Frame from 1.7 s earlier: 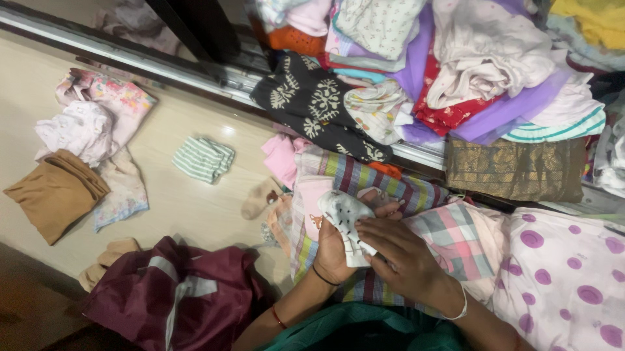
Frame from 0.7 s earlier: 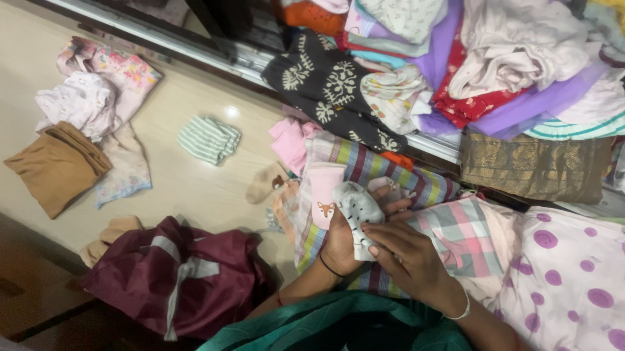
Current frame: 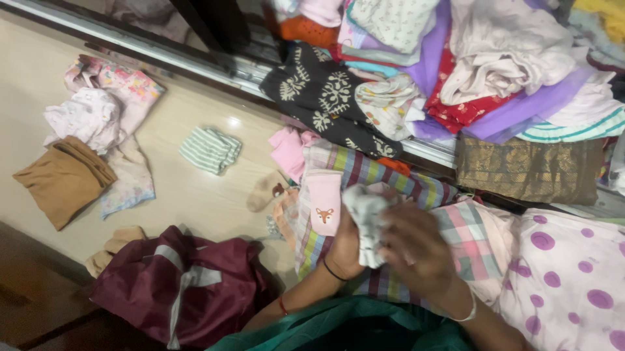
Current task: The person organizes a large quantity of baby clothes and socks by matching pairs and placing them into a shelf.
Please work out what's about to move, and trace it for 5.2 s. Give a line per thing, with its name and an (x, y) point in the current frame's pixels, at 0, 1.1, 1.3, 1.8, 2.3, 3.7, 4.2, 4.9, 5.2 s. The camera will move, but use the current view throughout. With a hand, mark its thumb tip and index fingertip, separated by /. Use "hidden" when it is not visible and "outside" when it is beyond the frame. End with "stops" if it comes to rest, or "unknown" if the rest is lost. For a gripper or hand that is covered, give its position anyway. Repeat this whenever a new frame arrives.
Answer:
white sock with black dots: (367, 222) (382, 245) (372, 243) (347, 221) (352, 245) stops
pink sock with fox print: (324, 202) (327, 204) (310, 197) (303, 203) (381, 203) (352, 211) stops
left hand: (339, 199)/(383, 189) (325, 202)/(313, 187) (308, 189)/(307, 182) (295, 195)/(299, 180) (330, 206)/(335, 201) (326, 217)/(332, 214) (344, 225)/(330, 184) (340, 239)/(335, 199) (337, 235)/(325, 198)
right hand: (376, 252)/(379, 235) (393, 241)/(384, 205) (374, 229)/(367, 199) (350, 200)/(352, 175) (397, 209)/(387, 207) (369, 237)/(356, 223) (379, 231)/(368, 221) (362, 225)/(372, 187) (358, 226)/(369, 189)

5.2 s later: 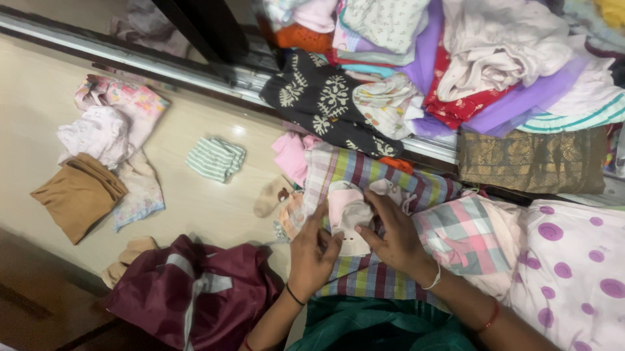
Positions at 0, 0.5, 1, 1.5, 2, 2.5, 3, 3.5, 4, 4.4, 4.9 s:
pale pink sock: (391, 193) (383, 196) (396, 190) (370, 202) (351, 217) stops
left hand: (339, 237)/(325, 201) (371, 230)/(365, 194) (371, 232)/(363, 196) (355, 227)/(356, 226) (343, 243)/(338, 257) (340, 242)/(326, 256) (345, 249)/(326, 260) (345, 248)/(329, 254) (344, 243)/(328, 251) (347, 239)/(332, 248) (349, 238)/(332, 248)
right hand: (359, 227)/(367, 189) (397, 192)/(397, 177) (399, 194)/(402, 184) (391, 195)/(383, 185) (362, 211)/(359, 208) (352, 218)/(355, 213) (354, 217)/(358, 186) (355, 214)/(358, 189) (353, 216)/(356, 192) (346, 229)/(350, 199) (350, 227)/(352, 199)

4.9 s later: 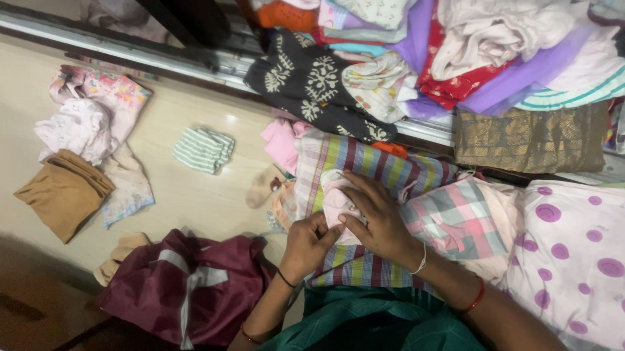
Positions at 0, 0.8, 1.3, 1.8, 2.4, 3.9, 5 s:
right hand: (341, 217)/(342, 187) (343, 218)/(344, 188) (343, 219)/(340, 188) (342, 218)/(337, 195) (342, 222)/(337, 192) (345, 224)/(340, 198) (337, 221)/(341, 206)

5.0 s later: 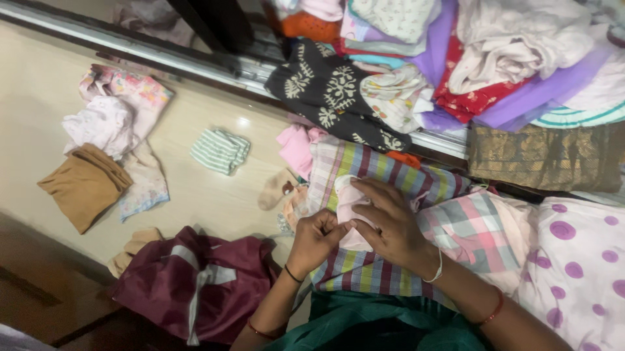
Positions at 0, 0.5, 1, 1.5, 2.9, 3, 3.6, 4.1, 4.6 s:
pale pink sock: (353, 214) (345, 199) stops
green and white striped baby garment: (220, 151) (220, 151) (210, 154) (262, 151) (396, 219) (389, 224) (387, 224) (394, 226) (394, 222)
left hand: (349, 225)/(330, 235) (279, 177)/(272, 167) (238, 164)/(221, 151) (265, 173)/(254, 157) (338, 222)/(318, 174) (339, 223)/(320, 176) (334, 228)/(326, 209) (334, 234)/(325, 228) (333, 206)/(324, 206)
right hand: (351, 224)/(356, 210) (281, 195)/(276, 188) (283, 195)/(279, 188) (279, 140)/(273, 154) (468, 204)/(454, 198) (460, 212)/(450, 203) (425, 208)/(423, 204) (437, 208)/(434, 208) (441, 210)/(443, 191)

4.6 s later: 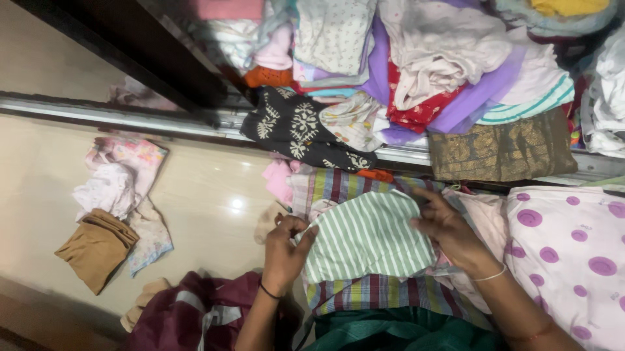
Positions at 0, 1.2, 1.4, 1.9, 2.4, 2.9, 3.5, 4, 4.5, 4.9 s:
green and white striped baby garment: (367, 238) (346, 238) (333, 235) (318, 238) (317, 252) (349, 256) (359, 251) (376, 254) (389, 256) (409, 245)
left hand: (313, 232)/(305, 233) (333, 237)/(328, 217) (308, 234)/(308, 220) (300, 235)/(306, 230) (293, 249)/(291, 244) (324, 244)/(320, 233) (354, 257)/(357, 245) (363, 255)/(366, 240) (373, 252)/(382, 245) (368, 245)/(379, 239)
right hand: (416, 220)/(414, 202) (359, 278)/(343, 222) (335, 284)/(322, 228) (316, 292)/(302, 267) (344, 249)/(346, 217) (369, 262)/(359, 255) (406, 233)/(387, 214) (399, 252)/(385, 231) (414, 263)/(402, 234) (429, 241)/(417, 236)

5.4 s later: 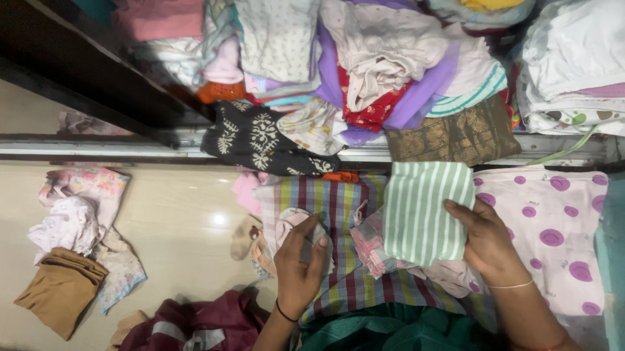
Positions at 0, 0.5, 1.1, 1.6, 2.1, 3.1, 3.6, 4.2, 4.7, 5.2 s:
green and white striped baby garment: (428, 213) (409, 218) (393, 213) (353, 127) (344, 104) (358, 122) (427, 199) (446, 230) (449, 204) (439, 205)
pink cloth with purple polka dots: (539, 238) (539, 238) (539, 238) (539, 238) (539, 238) (539, 238) (539, 238) (539, 238) (539, 238) (511, 223)
left hand: (322, 238)/(317, 218) (339, 244)/(335, 224) (339, 219)/(331, 196) (325, 117)/(313, 101) (286, 67)/(282, 36) (300, 82)/(274, 36) (374, 181)/(367, 147) (433, 239)/(413, 188) (436, 214)/(421, 174) (426, 222)/(411, 173)
right hand: (450, 205)/(439, 197) (431, 209)/(422, 197) (415, 202)/(405, 193) (370, 117)/(359, 109) (358, 92)/(351, 90) (376, 100)/(365, 102) (460, 174)/(435, 174) (475, 243)/(489, 193) (600, 267)/outside (508, 289)/(539, 256)

